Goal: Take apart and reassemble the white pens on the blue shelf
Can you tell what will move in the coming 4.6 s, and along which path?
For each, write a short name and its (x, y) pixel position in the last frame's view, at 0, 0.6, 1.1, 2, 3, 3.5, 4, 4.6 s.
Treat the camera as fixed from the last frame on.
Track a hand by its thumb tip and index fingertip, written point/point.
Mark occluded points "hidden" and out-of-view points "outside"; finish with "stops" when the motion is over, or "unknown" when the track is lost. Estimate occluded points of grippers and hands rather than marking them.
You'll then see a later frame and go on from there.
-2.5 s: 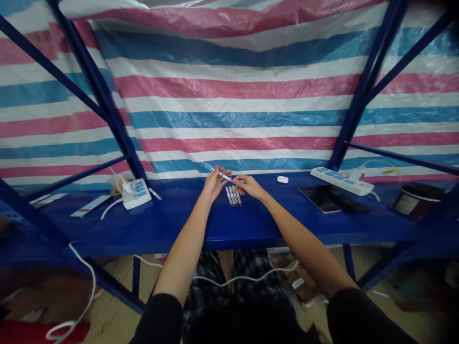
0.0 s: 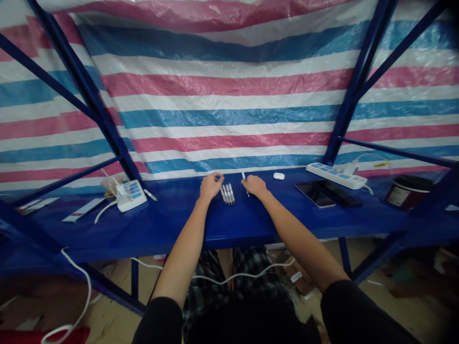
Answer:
white pen: (245, 183) (233, 179) (234, 181) (233, 181) (232, 181) (225, 180) stops
left hand: (224, 178)/(223, 177) (234, 181)/(235, 179) (235, 183)/(236, 184) (233, 183)/(234, 181) (232, 183)/(234, 180) (226, 182)/(228, 181) stops
right hand: (242, 180)/(244, 184) (235, 175)/(238, 183) (236, 180)/(236, 183) (235, 180)/(236, 177) (236, 183)/(236, 177) (242, 179)/(242, 172) stops

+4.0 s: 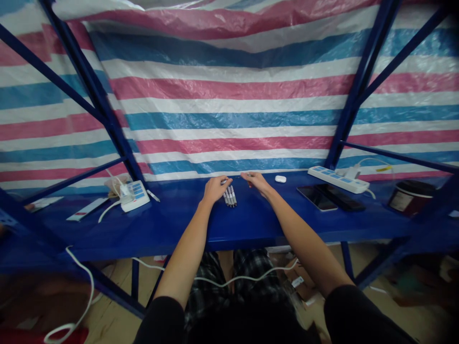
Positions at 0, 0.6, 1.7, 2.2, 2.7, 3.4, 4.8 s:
right hand: (241, 174)/(241, 177) (243, 175)/(243, 176) (238, 179)/(239, 180) (239, 178)/(239, 179) (238, 180)/(239, 180) (243, 178)/(241, 177) (235, 185)/(235, 186)

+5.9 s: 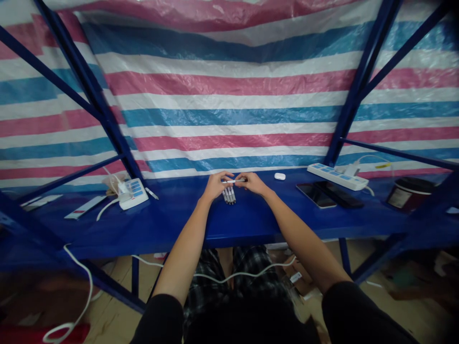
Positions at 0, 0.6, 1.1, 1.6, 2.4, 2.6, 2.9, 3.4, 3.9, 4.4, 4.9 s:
white pen: (231, 182) (224, 177) (214, 190) (218, 192) (222, 193) (222, 198) stops
white pen: (233, 194) (233, 194) (233, 194) (233, 194) (233, 194) (236, 191) (241, 190) (235, 176) stops
left hand: (234, 184)/(234, 177) (210, 162)/(216, 167) (204, 170)/(205, 170) unknown
right hand: (235, 183)/(236, 184) (231, 176)/(230, 183) (233, 172)/(232, 181) (232, 187)/(236, 191) (232, 191)/(241, 194) (236, 189)/(244, 193) (237, 191)/(244, 192) (236, 176)/(237, 179) (237, 177)/(239, 184) (237, 178)/(239, 174) (237, 180)/(238, 175)

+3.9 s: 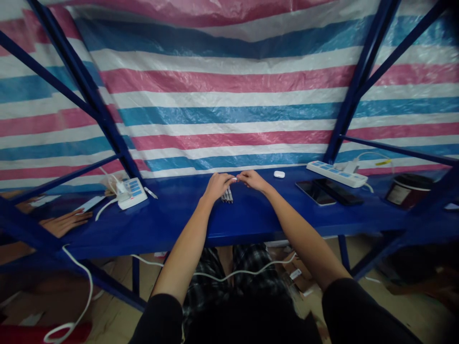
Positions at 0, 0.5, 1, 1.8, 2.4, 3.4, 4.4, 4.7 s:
white pen: (235, 179) (234, 176) (233, 176) (233, 179) (228, 179) stops
left hand: (236, 180)/(237, 180) (234, 179)/(236, 177) (233, 180)/(237, 176) (233, 182)/(236, 178) (231, 179)/(232, 179) (232, 178)/(231, 178) (227, 180)/(228, 175) (230, 180)/(232, 177)
right hand: (236, 176)/(239, 182) (236, 176)/(238, 172) (236, 178)/(237, 174) (235, 175)/(237, 177) (241, 176)/(239, 173) (238, 175)/(239, 175) (242, 174)/(243, 173) (238, 178)/(239, 176)

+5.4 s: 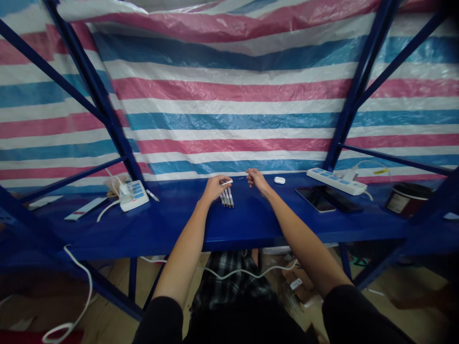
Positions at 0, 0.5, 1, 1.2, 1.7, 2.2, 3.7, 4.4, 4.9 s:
white pen: (227, 183) (227, 183) (229, 185) (231, 184) (231, 184) (231, 183) (231, 183) (210, 180) (210, 187)
left hand: (231, 184)/(232, 181) (229, 184)/(231, 181) (232, 186)/(234, 182) (234, 186)/(235, 183) (235, 186)/(235, 183) (234, 186)/(235, 182) (233, 185)/(233, 183) (200, 164)/(208, 174) (200, 168)/(205, 179)
right hand: (245, 170)/(245, 174) (245, 181)/(243, 179) (239, 186)/(238, 182) (237, 187)/(238, 183) (235, 184)/(236, 186) (235, 184)/(236, 186) (236, 184)/(236, 187) (233, 176)/(231, 187) (233, 178)/(232, 189)

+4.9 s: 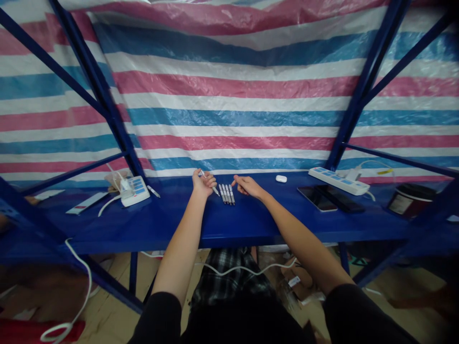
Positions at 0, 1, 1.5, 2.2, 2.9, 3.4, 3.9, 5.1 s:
white pen: (211, 184) (220, 194) (221, 198) stops
white pen: (232, 194) (237, 193) (238, 174) (236, 181) (236, 179) (235, 179) (236, 178) (226, 178)
left hand: (200, 165)/(206, 176) (220, 189)/(219, 187) (226, 173)/(226, 167) (237, 182)/(238, 183) (236, 181)/(238, 178) (235, 181)/(237, 180) (235, 181)/(238, 178) (232, 177)/(228, 181)
right hand: (234, 176)/(232, 186) (232, 194)/(240, 195) (240, 180)/(239, 180) (238, 179)/(240, 183) (237, 179)/(239, 177) (238, 180)/(238, 176) (239, 182)/(239, 177) (240, 175)/(241, 176)

